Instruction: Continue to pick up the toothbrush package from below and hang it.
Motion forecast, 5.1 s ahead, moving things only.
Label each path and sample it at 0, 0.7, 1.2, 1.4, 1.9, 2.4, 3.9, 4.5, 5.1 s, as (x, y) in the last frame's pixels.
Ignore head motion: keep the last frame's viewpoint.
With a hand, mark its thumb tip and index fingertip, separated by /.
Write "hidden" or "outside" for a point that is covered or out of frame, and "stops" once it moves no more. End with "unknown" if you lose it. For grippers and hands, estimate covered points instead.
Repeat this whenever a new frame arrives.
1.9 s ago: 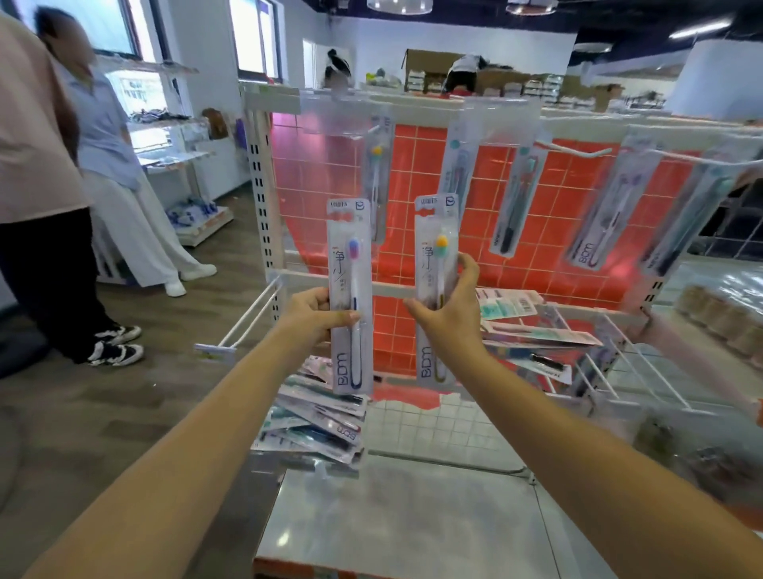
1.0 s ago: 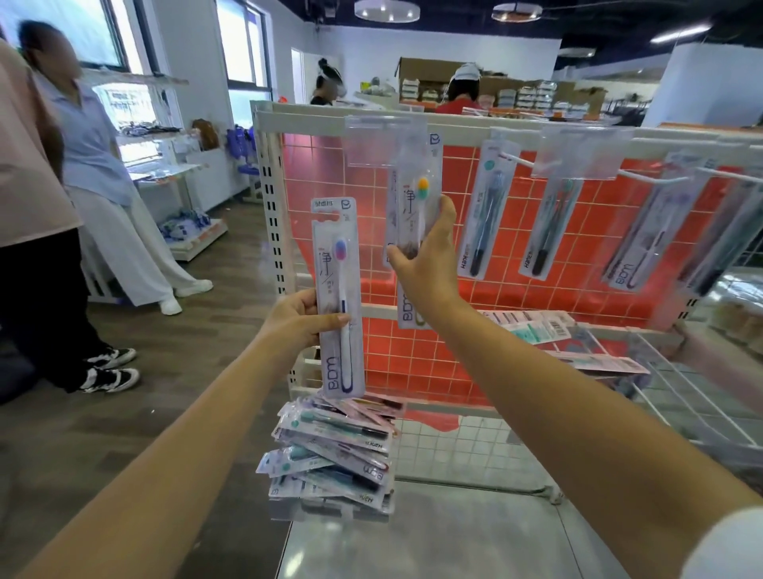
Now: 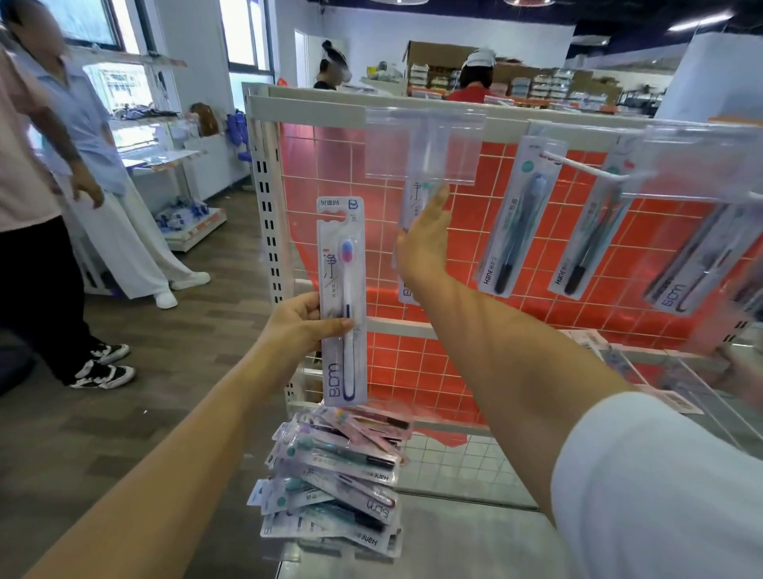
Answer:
BOM toothbrush pack, pink-blue bristles: (342, 301) (384, 345) (479, 426) (528, 456) (698, 486) outside outside outside (638, 552)
left hand: (353, 325)/(352, 304) (402, 379)/(399, 353) (512, 481)/(500, 442) (572, 520)/(553, 473) (756, 552)/(750, 514) outside outside outside outside/(651, 578)
right hand: (408, 230)/(449, 186) (457, 323)/(455, 272) (600, 431)/(586, 373) (664, 471)/(651, 405) outside outside outside outside (651, 572)/(643, 549)

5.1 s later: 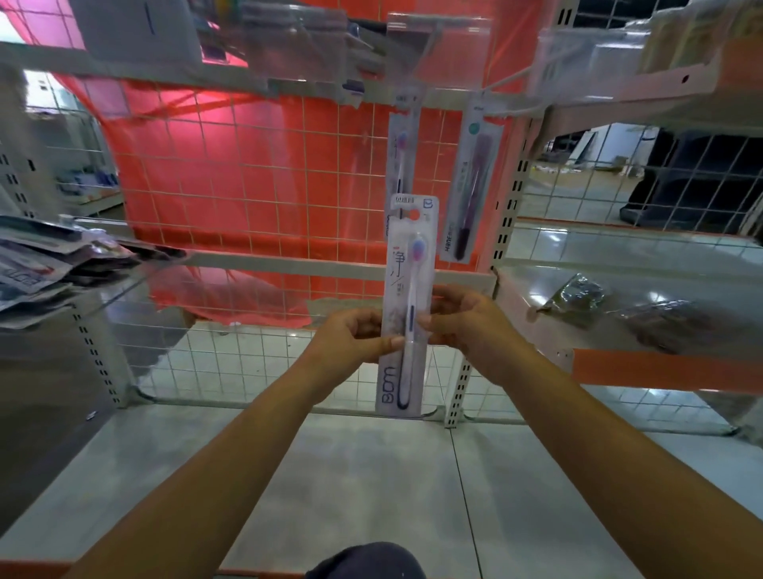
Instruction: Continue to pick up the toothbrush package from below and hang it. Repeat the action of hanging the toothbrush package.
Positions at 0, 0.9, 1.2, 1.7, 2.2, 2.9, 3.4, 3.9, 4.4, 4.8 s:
BOM toothbrush pack, pink-blue bristles: (407, 306) (425, 204) (420, 195) (403, 190) (400, 178) (396, 190) (396, 190) hidden hidden hidden
BOM toothbrush pack, yellow-green bristles: hidden hidden hidden hidden hidden hidden hidden outside (272, 29) (269, 36)
Haner purple toothbrush pack: hidden hidden hidden hidden hidden hidden (318, 61) (318, 61) (286, 68) (285, 71)
left hand: (404, 336)/(407, 320) (371, 338)/(368, 344) (361, 345)/(360, 349) (362, 348)/(361, 355) (350, 334)/(347, 339) (373, 201)/(376, 202) outside outside outside outside
right hand: (413, 318)/(406, 292) (405, 226)/(407, 210) (394, 226)/(397, 209) (386, 212)/(392, 201) (391, 200)/(399, 196) (383, 188)/(377, 194) outside outside (323, 48)/(327, 34) (348, 60)/(328, 38)

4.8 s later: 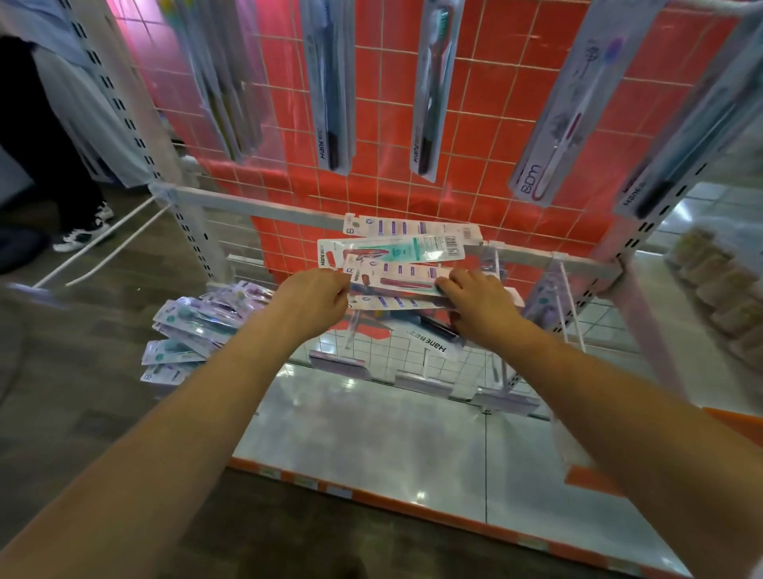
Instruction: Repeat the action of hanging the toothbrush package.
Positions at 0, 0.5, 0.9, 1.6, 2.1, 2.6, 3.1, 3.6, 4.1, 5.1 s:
BOM toothbrush pack, yellow-green bristles: (399, 302) (416, 284) (436, 230) (410, 197) (415, 181) (439, 190) (446, 202) (283, 167) (151, 131) (194, 76)
Haner purple toothbrush pack: (403, 281) (414, 273) (441, 246) (381, 188) (364, 202) (358, 222) (331, 226) (220, 204) (141, 189) (119, 200)
left hand: (343, 283)/(346, 286) (334, 270)/(334, 272) (381, 280)/(379, 266) (397, 260)/(408, 248) (389, 248)/(396, 234) (385, 241)/(400, 239) (341, 238)/(343, 227) (205, 208)/(215, 195) (114, 195)/(122, 178) (90, 199)/(100, 188)
right hand: (450, 309)/(437, 276) (467, 306)/(461, 280) (436, 287)/(448, 251) (384, 254)/(396, 215) (381, 240)/(406, 204) (403, 249)/(433, 210) (413, 266)/(441, 230) (272, 226)/(286, 196) (160, 195)/(160, 167) (177, 120)/(212, 99)

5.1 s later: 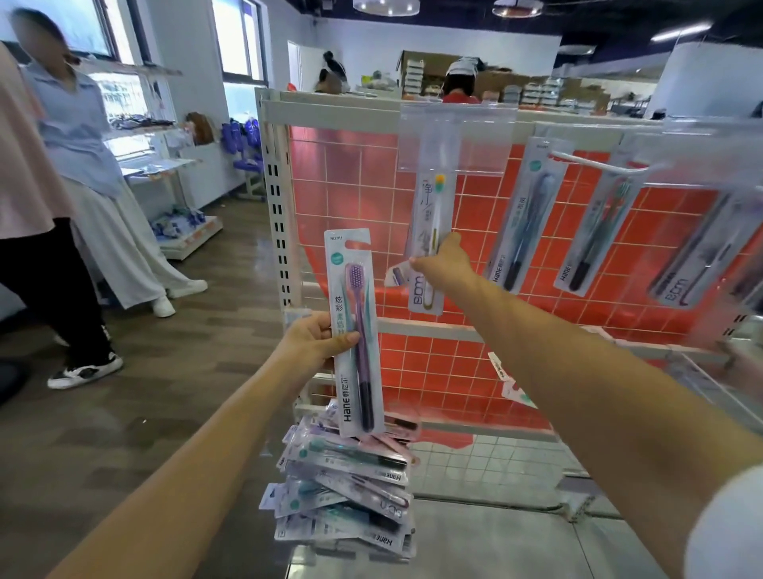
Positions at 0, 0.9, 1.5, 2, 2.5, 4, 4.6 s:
BOM toothbrush pack, yellow-green bristles: (432, 227) (414, 218) stops
Haner purple toothbrush pack: (355, 333) (406, 320) (503, 341) (596, 351) (677, 365) outside outside
left hand: (358, 335)/(364, 324) (412, 331)/(414, 316) (517, 350)/(522, 337) (618, 361)/(624, 346) (714, 377)/(719, 364) outside outside
right hand: (414, 260)/(434, 242) (463, 321)/(462, 310) (570, 350)/(562, 335) (674, 366)/(657, 350) (760, 386)/(731, 369) outside outside

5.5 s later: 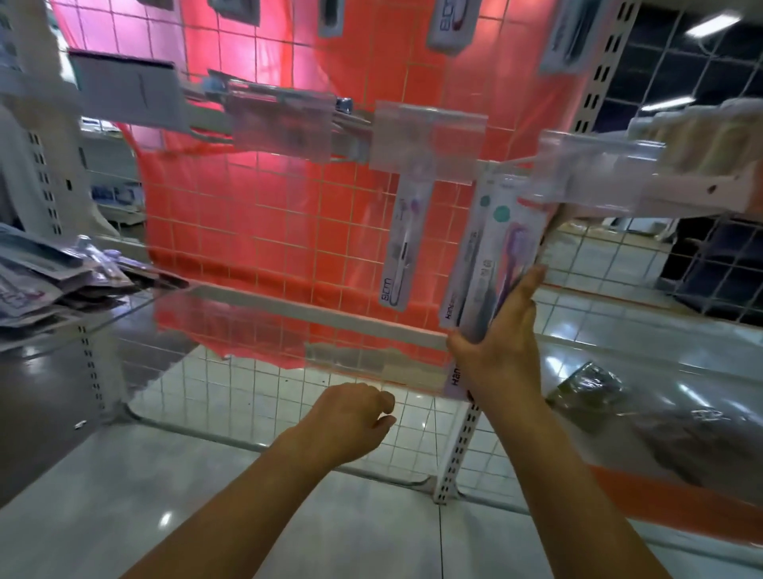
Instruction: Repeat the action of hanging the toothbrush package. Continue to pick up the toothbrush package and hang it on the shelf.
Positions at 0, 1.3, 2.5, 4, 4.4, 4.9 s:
Haner purple toothbrush pack: (491, 281) (483, 246) stops
BOM toothbrush pack, yellow-green bristles: hidden hidden outside (310, 57) (299, 38) outside
Haner blue toothbrush pack: (286, 101) (286, 101) (286, 101) (248, 104) (273, 74) outside
left hand: (397, 404)/(394, 395) (381, 300)/(391, 284) outside (162, 39)/(180, 69) (151, 2)/(174, 34) outside
right hand: (445, 322)/(553, 259) (420, 312)/(417, 310) outside (240, 111)/(246, 93) (274, 74)/(266, 79) outside

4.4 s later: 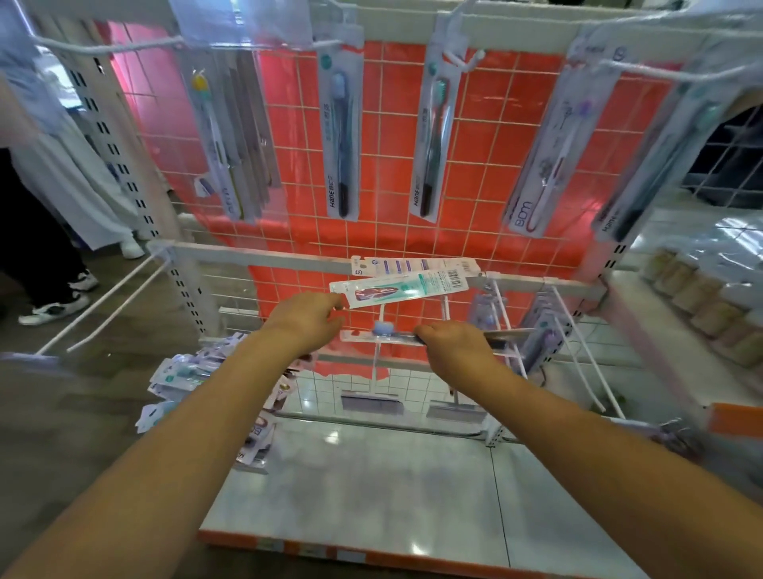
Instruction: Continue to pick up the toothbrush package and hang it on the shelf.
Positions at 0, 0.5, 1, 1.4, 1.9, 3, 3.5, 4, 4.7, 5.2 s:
BOM toothbrush pack, yellow-green bristles: (447, 335) (418, 289) (440, 273) (441, 264) (410, 267) (331, 297) (192, 243) (158, 189) (154, 165) (202, 146)
Haner blue toothbrush pack: (423, 338) (421, 277) (490, 246) (504, 240) (485, 253) (437, 307) (312, 281) (283, 274) (273, 277) (291, 275)
left hand: (344, 311)/(345, 302) (380, 308)/(378, 287) (452, 310)/(453, 294) (446, 298)/(451, 283) (422, 292)/(425, 281) (349, 328)/(349, 315) (215, 280)/(216, 262) (180, 232)/(181, 214) (171, 209)/(171, 194) (206, 176)/(213, 169)
right hand: (426, 342)/(414, 330) (442, 305)/(433, 308) (456, 254)/(463, 242) (474, 238)/(476, 224) (462, 307)/(484, 231) (398, 340)/(433, 266) (269, 310)/(309, 246) (243, 297)/(285, 234) (234, 296)/(287, 233) (256, 295)/(288, 244)

